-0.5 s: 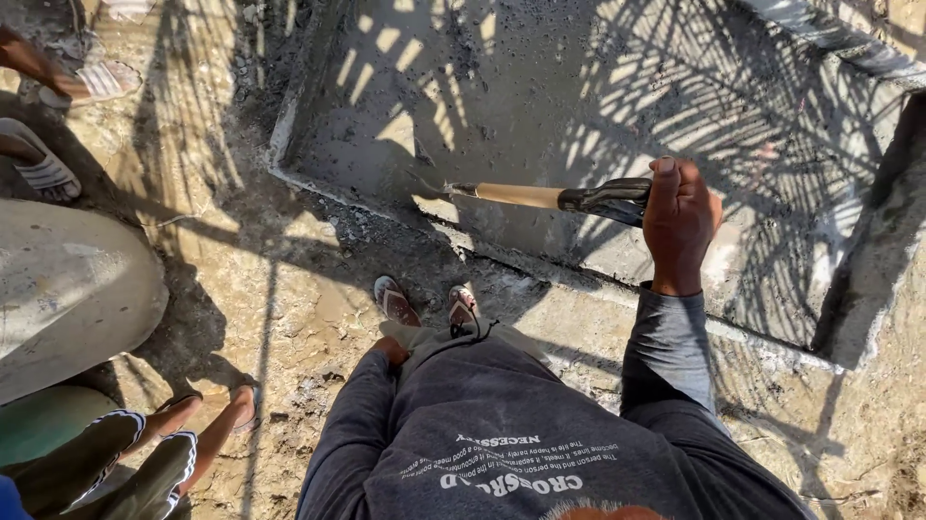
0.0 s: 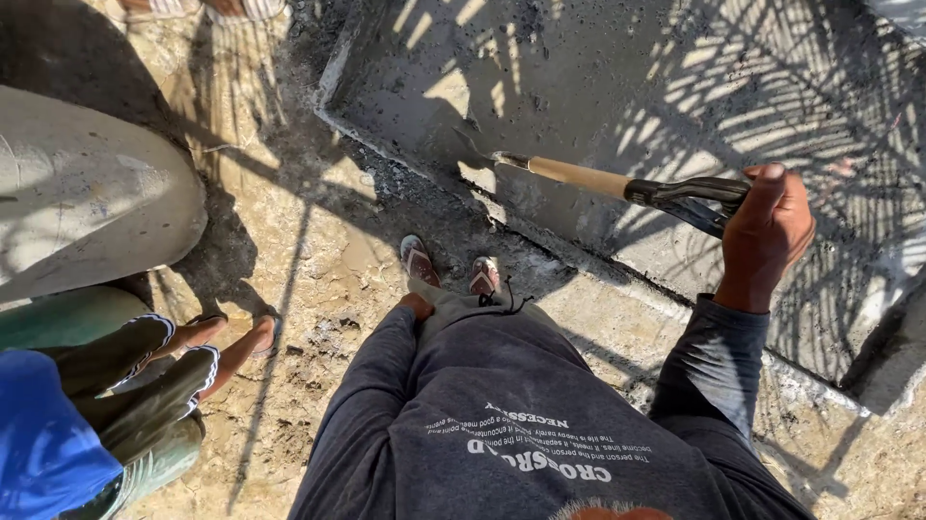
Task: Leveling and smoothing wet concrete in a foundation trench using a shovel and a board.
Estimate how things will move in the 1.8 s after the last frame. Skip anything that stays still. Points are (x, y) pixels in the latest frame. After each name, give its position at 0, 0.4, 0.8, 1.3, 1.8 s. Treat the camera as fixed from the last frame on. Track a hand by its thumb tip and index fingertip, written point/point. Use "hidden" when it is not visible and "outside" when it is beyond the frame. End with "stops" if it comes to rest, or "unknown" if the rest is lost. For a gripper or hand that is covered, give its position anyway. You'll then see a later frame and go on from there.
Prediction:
right hand: (774, 170)/(746, 180) (776, 174)/(742, 185) (762, 186)/(726, 199) (764, 184)/(727, 198) (763, 178)/(727, 191)

